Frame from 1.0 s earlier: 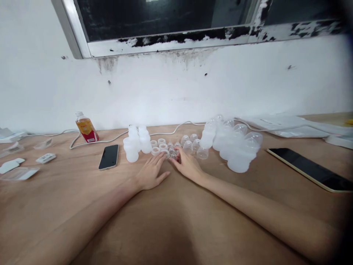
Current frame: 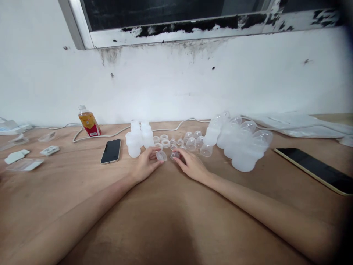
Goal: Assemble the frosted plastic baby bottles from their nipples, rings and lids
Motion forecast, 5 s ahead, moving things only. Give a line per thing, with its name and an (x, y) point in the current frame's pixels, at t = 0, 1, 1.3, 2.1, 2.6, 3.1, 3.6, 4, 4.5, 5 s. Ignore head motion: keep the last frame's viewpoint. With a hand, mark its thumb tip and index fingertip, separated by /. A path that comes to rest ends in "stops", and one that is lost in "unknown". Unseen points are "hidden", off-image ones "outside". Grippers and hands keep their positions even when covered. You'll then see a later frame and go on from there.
translucent bottle screw ring: (161, 156) (166, 159) (166, 161) (170, 160) (169, 165) (169, 166) (168, 166) (167, 167) (169, 162) (167, 163)
clear silicone nipple: (175, 155) (174, 157) (171, 159) (171, 159) (169, 166) (169, 168) (168, 167) (167, 169) (169, 165) (167, 165)
left hand: (164, 161)/(161, 151) (166, 165)/(166, 154) (167, 167)/(167, 155) (169, 170)/(171, 153) (166, 168)/(166, 164) (166, 168)/(166, 166) (167, 165)/(166, 164) (165, 166)/(165, 167) (167, 166)/(166, 162) (164, 167)/(166, 163)
right hand: (176, 158)/(172, 153) (173, 162)/(172, 156) (172, 165)/(166, 154) (172, 162)/(167, 152) (171, 168)/(166, 161) (172, 166)/(164, 162) (172, 165)/(165, 160) (171, 166)/(163, 163) (171, 164)/(165, 159) (170, 166)/(164, 160)

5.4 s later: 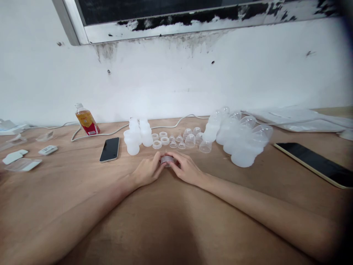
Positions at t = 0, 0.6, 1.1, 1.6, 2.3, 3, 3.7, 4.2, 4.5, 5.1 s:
translucent bottle screw ring: (167, 160) (168, 162) (167, 161) (168, 162) (167, 158) (176, 149) (175, 148) (176, 152) stops
clear silicone nipple: (167, 162) (168, 162) (167, 161) (168, 161) (167, 158) (177, 148) (178, 146) (180, 151) stops
frosted plastic baby bottle: (132, 143) (132, 143) (132, 143) (132, 143) (132, 143) (155, 149) (161, 154) stops
left hand: (164, 163)/(165, 159) (165, 160)/(167, 159) (165, 161)/(167, 157) (166, 164)/(167, 158) (166, 160)/(167, 154) (157, 155)/(150, 142) (161, 162)/(161, 146) (162, 161)/(161, 151) stops
right hand: (170, 162)/(164, 155) (169, 159)/(167, 161) (169, 158)/(166, 161) (169, 161)/(164, 160) (171, 158)/(164, 154) (179, 145)/(174, 143) (177, 149)/(177, 139) (175, 159)/(173, 145) (175, 161)/(171, 150) (175, 157)/(174, 148)

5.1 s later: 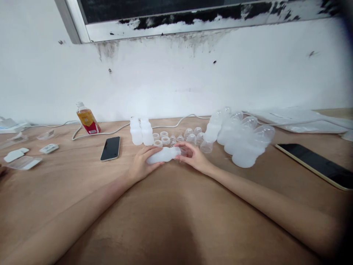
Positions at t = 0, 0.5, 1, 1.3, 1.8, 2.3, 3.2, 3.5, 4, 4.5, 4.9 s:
translucent bottle screw ring: (177, 152) (176, 154) (178, 155) (177, 156) (176, 153) (175, 156) (179, 158) (179, 155) (171, 147) stops
clear silicone nipple: (182, 151) (181, 153) (182, 155) (181, 156) (179, 153) hidden hidden (184, 153) (176, 144) stops
clear domed bottle lid: (206, 146) (206, 146) (206, 146) (206, 146) (206, 146) (206, 146) (206, 146) (200, 149) (189, 152) (182, 143) (181, 145)
right hand: (176, 157)/(175, 148) (175, 161)/(172, 149) (178, 150)/(177, 159) (177, 151)/(174, 156) (176, 152)/(176, 157) (173, 155)/(174, 159) (175, 149)/(178, 161) (181, 143)/(188, 152) (187, 155)/(190, 148) (187, 142)/(187, 142) (185, 146)/(183, 141)

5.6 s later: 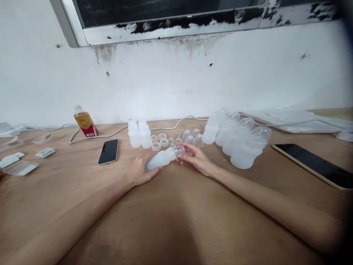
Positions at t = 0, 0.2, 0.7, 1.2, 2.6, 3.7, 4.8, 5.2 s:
translucent bottle screw ring: (172, 153) (174, 155) (199, 135) (223, 127) hidden (221, 126) stops
clear silicone nipple: (177, 151) (179, 153) (203, 130) hidden hidden (223, 120) stops
frosted plastic baby bottle: (159, 160) (161, 160) (188, 153) (219, 143) (216, 140) stops
clear domed bottle lid: (178, 151) (180, 153) (203, 130) (226, 121) (223, 120) stops
translucent bottle screw ring: (156, 146) (156, 146) (156, 146) (156, 146) (156, 146) (156, 146) (159, 157) (159, 158)
clear silicone nipple: (181, 147) (181, 147) (181, 147) (181, 147) (181, 147) (181, 147) (172, 163) (174, 150)
left hand: (160, 167)/(160, 153) (162, 167)/(163, 157) (161, 157)/(164, 152) (162, 159)/(165, 156) (164, 173)/(167, 156) (165, 176)/(168, 160) (160, 163)/(161, 152) (160, 165)/(161, 152)
right hand: (180, 156)/(176, 145) (180, 159)/(175, 147) (198, 139)/(194, 126) (219, 128)/(223, 121) (188, 151)/(184, 132) (174, 179)/(168, 164) (173, 165)/(168, 162) (176, 155)/(170, 148)

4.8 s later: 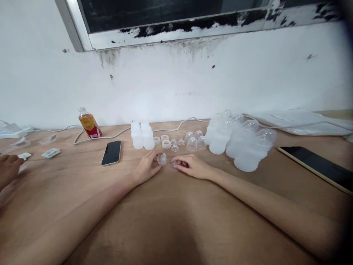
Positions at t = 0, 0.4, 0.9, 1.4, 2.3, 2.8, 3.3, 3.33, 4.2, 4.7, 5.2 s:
translucent bottle screw ring: (162, 159) (161, 160) (163, 162) (164, 157) (170, 161) stops
clear silicone nipple: (174, 165) (176, 151) (180, 153) (175, 153) (171, 160) stops
left hand: (162, 165)/(164, 154) (162, 167)/(163, 154) (164, 169)/(162, 160) (167, 163)/(163, 155) (171, 169)/(170, 158) (168, 162)/(168, 160) (169, 161)/(167, 160) (169, 161)/(167, 159) (168, 164)/(167, 162) (167, 163)/(166, 163) (169, 160)/(172, 158)
right hand: (175, 167)/(171, 164) (179, 156)/(173, 149) (178, 157)/(177, 151) (179, 155)/(173, 148) (170, 164)/(168, 158) (171, 161)/(167, 160) (172, 160)/(168, 161) (172, 160)/(168, 161) (170, 162)/(165, 157) (171, 164)/(164, 157) (170, 160)/(164, 158)

